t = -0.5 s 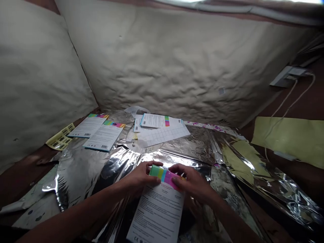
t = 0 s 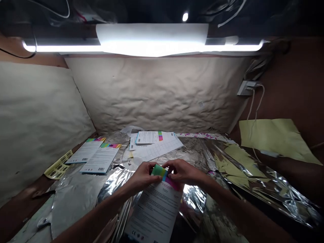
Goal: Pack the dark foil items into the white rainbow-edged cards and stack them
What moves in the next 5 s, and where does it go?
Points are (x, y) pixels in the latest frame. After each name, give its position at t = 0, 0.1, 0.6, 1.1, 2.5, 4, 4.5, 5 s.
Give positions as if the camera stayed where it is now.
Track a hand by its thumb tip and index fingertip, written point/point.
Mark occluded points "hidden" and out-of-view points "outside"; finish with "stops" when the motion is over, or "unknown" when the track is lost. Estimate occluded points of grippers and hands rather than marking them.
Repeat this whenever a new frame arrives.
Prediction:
white rainbow-edged card: (156, 207) (160, 197) (163, 169) (162, 169) (169, 165) (172, 145) (166, 134) (85, 140)
left hand: (164, 177)/(163, 174) (168, 170)/(165, 169) (169, 150)/(166, 152) (169, 149)/(168, 149) (167, 146)/(166, 143) (163, 146)/(165, 146) (155, 139)/(154, 138) (79, 146)/(76, 141)
right hand: (170, 175)/(163, 173) (173, 170)/(166, 169) (173, 150)/(168, 150) (175, 145)/(173, 143) (186, 132)/(188, 126) (187, 130)/(182, 134) (171, 142)/(171, 138) (171, 141)/(175, 133)

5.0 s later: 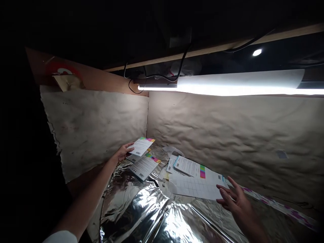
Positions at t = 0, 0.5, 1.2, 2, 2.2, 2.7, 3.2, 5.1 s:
white rainbow-edged card: (145, 166) (145, 166) (144, 154) (144, 149) (144, 148) (145, 146) (145, 150) (145, 152)
shiny silver foil sheet: (263, 228) (263, 228) (263, 228) (263, 228) hidden hidden hidden outside
right hand: (222, 186)/(228, 178) (223, 187)/(230, 178) (213, 197)/(214, 184) (157, 160)/(159, 157) (155, 162)/(158, 161) (162, 151)/(165, 150) (162, 149)/(165, 148) (265, 233)/outside

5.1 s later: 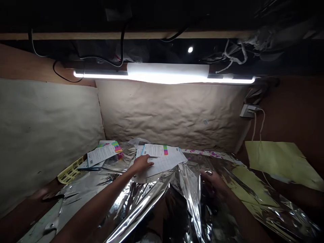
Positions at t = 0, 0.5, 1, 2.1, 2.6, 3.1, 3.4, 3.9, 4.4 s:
shiny silver foil sheet: (210, 186) (214, 186) (206, 187) (223, 204) (235, 207) (207, 193) (193, 192) (193, 198) (181, 205)
white gridded label sheet: (162, 163) (152, 150) (143, 153) stops
left hand: (154, 163)/(152, 158) (143, 144)/(141, 141) (140, 242)/(149, 205) unknown
right hand: (201, 172)/(204, 176) (209, 172)/(210, 173) (201, 154)/(203, 153) outside (284, 233)/outside (263, 219)/(255, 191) (221, 185)/(221, 172) (197, 165)/(196, 157) (192, 166)/(193, 158)

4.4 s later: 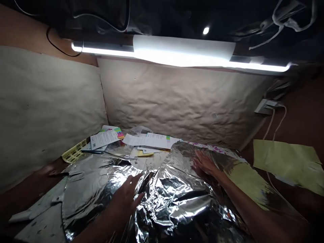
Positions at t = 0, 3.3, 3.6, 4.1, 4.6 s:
shiny silver foil sheet: (180, 192) (187, 202) (186, 205) (180, 209) (181, 201)
left hand: (142, 193)/(143, 175) (160, 212)/(162, 194) (150, 224)/(155, 195) (123, 227)/(135, 199) (148, 205)/(151, 207)
right hand: (194, 157)/(195, 149) outside outside outside (219, 242)/outside

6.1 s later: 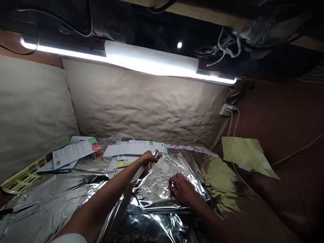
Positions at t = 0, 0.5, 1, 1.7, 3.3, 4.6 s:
shiny silver foil sheet: (170, 182) (169, 169) (155, 172) (170, 204) (177, 212) (171, 209)
left hand: (157, 156)/(155, 156) (154, 156)/(152, 160) (151, 175)/(149, 174) outside (154, 236)/(164, 201) (143, 227)/(155, 197)
right hand: (173, 187)/(170, 184) (145, 196)/(158, 166) (175, 173)/(169, 168) (191, 213)/(188, 211) unknown

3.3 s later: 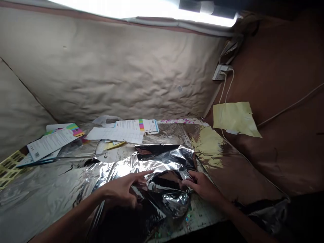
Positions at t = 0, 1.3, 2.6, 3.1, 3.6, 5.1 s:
shiny silver foil sheet: (165, 179) (161, 176) (160, 177) (163, 202) (161, 188) (161, 178)
left hand: (141, 202)/(152, 172) (135, 195)/(143, 170) (155, 222)/(160, 182) outside/(151, 215) (136, 188)/(132, 191) (157, 185)/(155, 163)

